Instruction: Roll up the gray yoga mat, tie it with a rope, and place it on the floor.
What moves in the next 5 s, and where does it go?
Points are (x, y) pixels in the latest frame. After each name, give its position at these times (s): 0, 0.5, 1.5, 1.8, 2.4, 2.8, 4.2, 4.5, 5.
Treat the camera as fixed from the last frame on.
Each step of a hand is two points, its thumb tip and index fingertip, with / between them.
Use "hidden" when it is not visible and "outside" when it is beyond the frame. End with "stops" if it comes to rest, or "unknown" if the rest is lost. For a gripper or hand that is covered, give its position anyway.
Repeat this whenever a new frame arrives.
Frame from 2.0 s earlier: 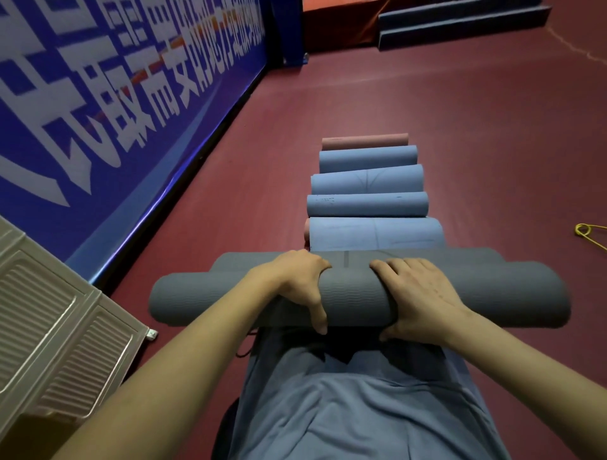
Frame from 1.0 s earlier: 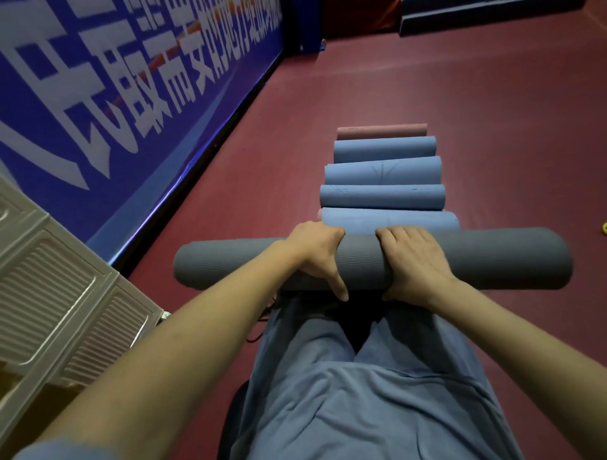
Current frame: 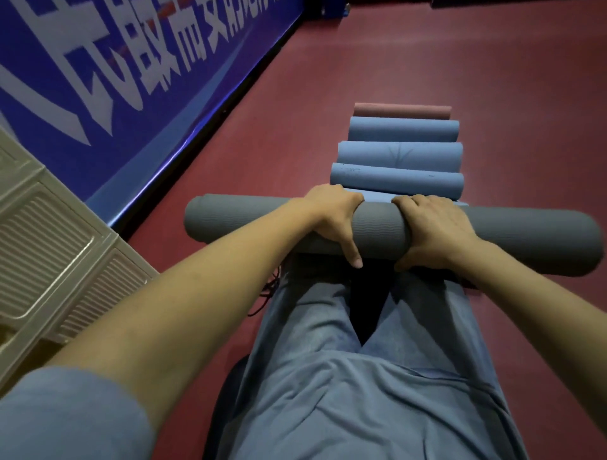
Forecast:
gray yoga mat: (381, 230) (379, 221) (381, 248) (385, 283) (383, 268) (383, 256) (391, 256) (388, 250) (389, 290)
left hand: (363, 268)/(354, 217) (358, 259)/(351, 205) (352, 281)/(344, 230) (349, 323)/(340, 268) (362, 304)/(362, 240) (347, 310)/(350, 211) (364, 298)/(352, 231) (350, 288)/(355, 216) (344, 334)/(346, 274)
right hand: (394, 276)/(395, 213) (396, 265)/(399, 207) (404, 287)/(409, 232) (407, 330)/(411, 264) (395, 257)/(431, 247) (401, 236)/(422, 239) (425, 250)/(448, 239) (420, 232)/(439, 226) (416, 258)/(443, 282)

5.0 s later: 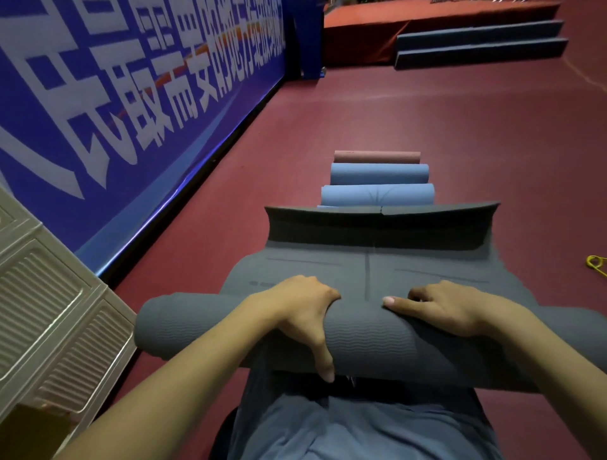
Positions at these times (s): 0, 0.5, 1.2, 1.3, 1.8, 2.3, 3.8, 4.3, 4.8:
gray yoga mat: (370, 327) (374, 305) (372, 301) (372, 307) (375, 303) (375, 290) (375, 289) (384, 321) (385, 298)
left hand: (332, 373)/(332, 315) (339, 326)/(335, 280) (335, 348)/(332, 287) (334, 353)/(332, 294) (338, 328)/(351, 250) (333, 341)/(344, 256) (338, 335)/(346, 260) (339, 354)/(353, 295) (346, 305)/(344, 257)
right hand: (389, 296)/(418, 317) (399, 257)/(421, 272) (390, 272)/(421, 294) (388, 275)/(420, 300) (400, 266)/(425, 284) (392, 255)/(418, 281) (410, 253)/(428, 277) (409, 271)/(436, 294) (418, 257)/(430, 279)

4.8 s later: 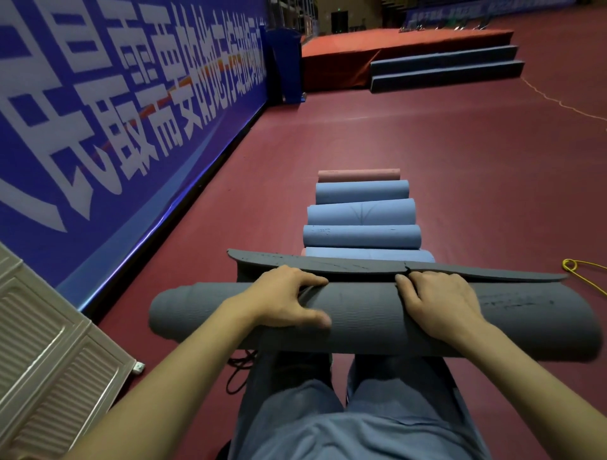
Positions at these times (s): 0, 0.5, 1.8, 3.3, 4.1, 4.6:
gray yoga mat: (370, 316) (370, 338) (324, 206) (359, 317) (357, 341) (357, 341)
black rope: (240, 370) (240, 370) (240, 370) (240, 370) (240, 370) (248, 353)
left hand: (332, 326)/(329, 277) (324, 381)/(327, 314) (331, 240)/(316, 219) (338, 256)/(346, 267) (290, 270)/(299, 274) (264, 351)/(260, 355)
right hand: (398, 274)/(412, 294) (391, 288)/(422, 312) (380, 273)/(399, 214) (346, 274)/(350, 223) (343, 228)/(350, 257) (332, 270)/(339, 279)

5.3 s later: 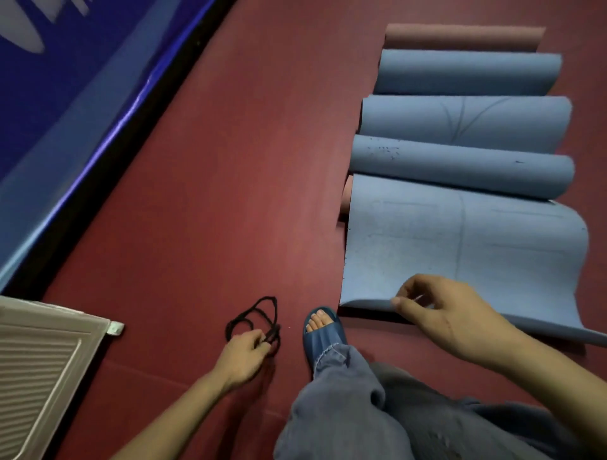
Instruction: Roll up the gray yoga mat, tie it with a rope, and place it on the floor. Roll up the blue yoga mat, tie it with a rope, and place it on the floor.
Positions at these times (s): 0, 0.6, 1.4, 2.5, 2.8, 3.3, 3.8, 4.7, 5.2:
gray yoga mat: (446, 427) (446, 427) (446, 427) (290, 195) (102, 254) (137, 403) (104, 397) stops
black rope: (258, 337) outside outside (336, 265) (155, 270) (94, 438) (87, 426) stops
blue yoga mat: (460, 232) (460, 232) (460, 232) (460, 232) (460, 232) (460, 232) (460, 232) (492, 259) hidden

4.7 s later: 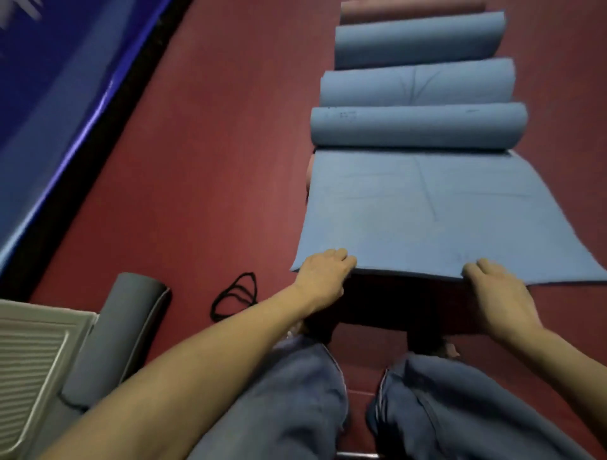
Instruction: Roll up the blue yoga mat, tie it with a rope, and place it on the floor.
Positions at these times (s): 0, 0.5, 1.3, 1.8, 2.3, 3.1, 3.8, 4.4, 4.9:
blue yoga mat: (425, 194) (483, 416) outside outside outside outside outside outside outside

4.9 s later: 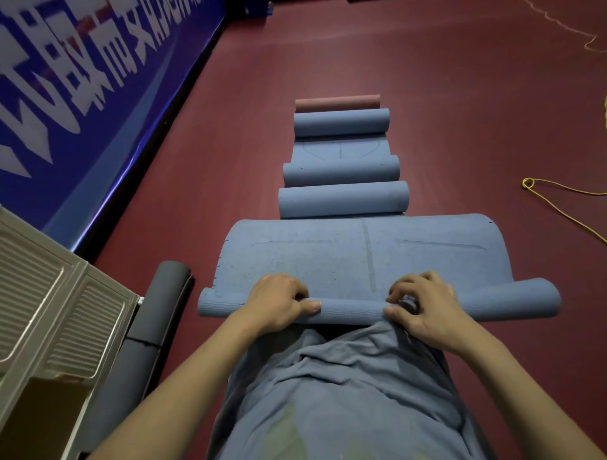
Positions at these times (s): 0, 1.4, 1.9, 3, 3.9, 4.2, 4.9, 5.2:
blue yoga mat: (365, 256) (365, 258) (362, 254) (362, 259) (358, 246) (359, 268) (356, 258) (356, 257)
left hand: (322, 303)/(298, 304) (294, 339)/(306, 315) (329, 314)/(318, 291) (337, 331)/(325, 305) (321, 291)/(328, 272) (316, 331)/(324, 308) (322, 317)/(327, 297) (322, 324)/(330, 293)
right hand: (383, 304)/(390, 305) (383, 337)/(395, 311) (386, 289)/(388, 287) (383, 327)/(398, 315) (368, 266)/(391, 274) (370, 348)/(387, 320) (365, 321)/(376, 286) (359, 315)/(373, 279)

